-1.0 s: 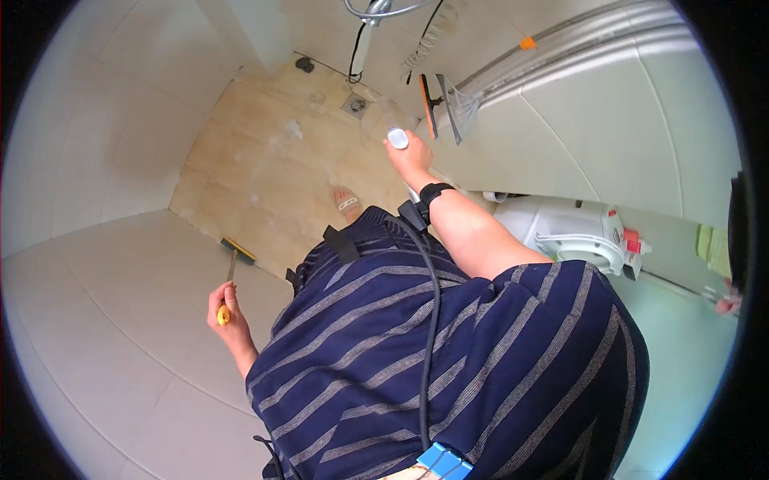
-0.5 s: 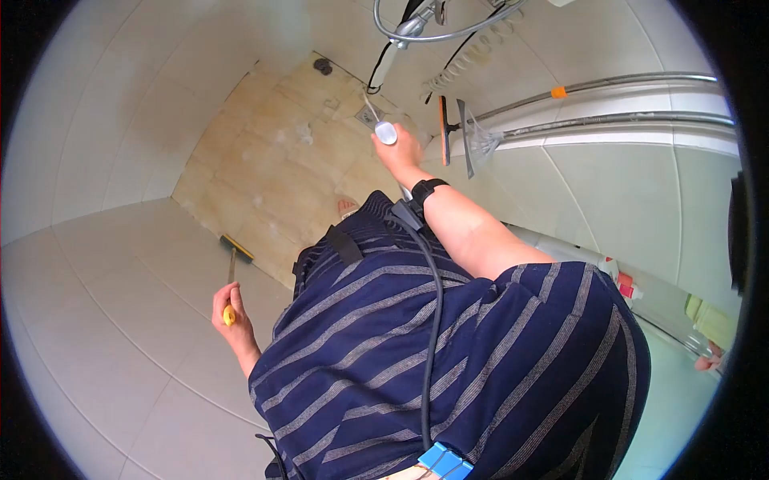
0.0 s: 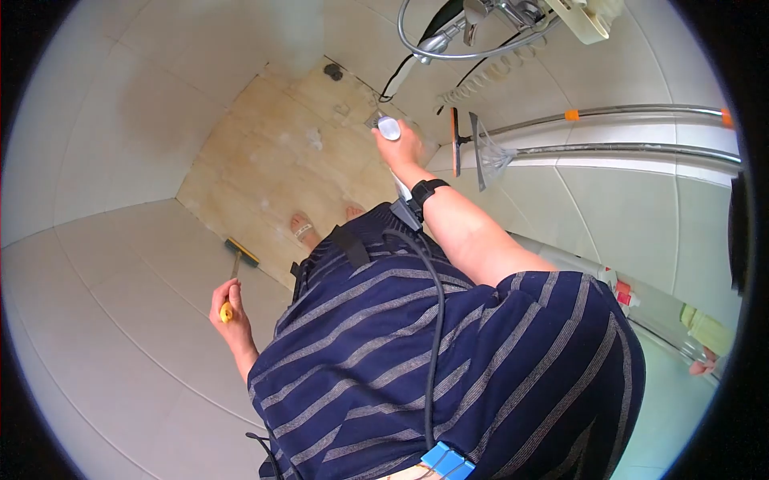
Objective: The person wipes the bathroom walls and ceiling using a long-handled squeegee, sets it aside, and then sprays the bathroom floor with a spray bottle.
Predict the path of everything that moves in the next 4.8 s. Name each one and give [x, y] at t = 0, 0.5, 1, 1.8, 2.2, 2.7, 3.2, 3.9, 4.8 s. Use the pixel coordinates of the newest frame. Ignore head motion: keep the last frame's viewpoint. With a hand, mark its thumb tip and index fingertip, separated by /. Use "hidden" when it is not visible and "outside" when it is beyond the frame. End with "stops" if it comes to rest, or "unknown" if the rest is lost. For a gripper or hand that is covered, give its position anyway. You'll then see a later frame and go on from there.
white spray bottle: [394, 146] [373, 126] [370, 130] [405, 143] [424, 174] [453, 175] [464, 192] [454, 190] [429, 164]
long floor brush with yellow handle: [233, 277] [219, 276] [214, 280] [230, 286] [239, 283] [255, 280] [265, 278] [262, 274] [204, 251]
left hand: [234, 283]/[234, 280] [215, 280]/[217, 278] [213, 283]/[213, 280] [233, 282]/[233, 279] [243, 282]/[242, 279] [258, 274]/[258, 271] [267, 270]/[266, 268] [267, 264]/[264, 261] [202, 233]/[201, 238]
right hand: [374, 127]/[390, 128] [356, 105]/[372, 105] [352, 106]/[367, 107] [389, 120]/[405, 121] [410, 155]/[423, 154] [444, 153]/[457, 157] [460, 171]/[470, 176] [444, 169]/[454, 167] [433, 143]/[443, 143]

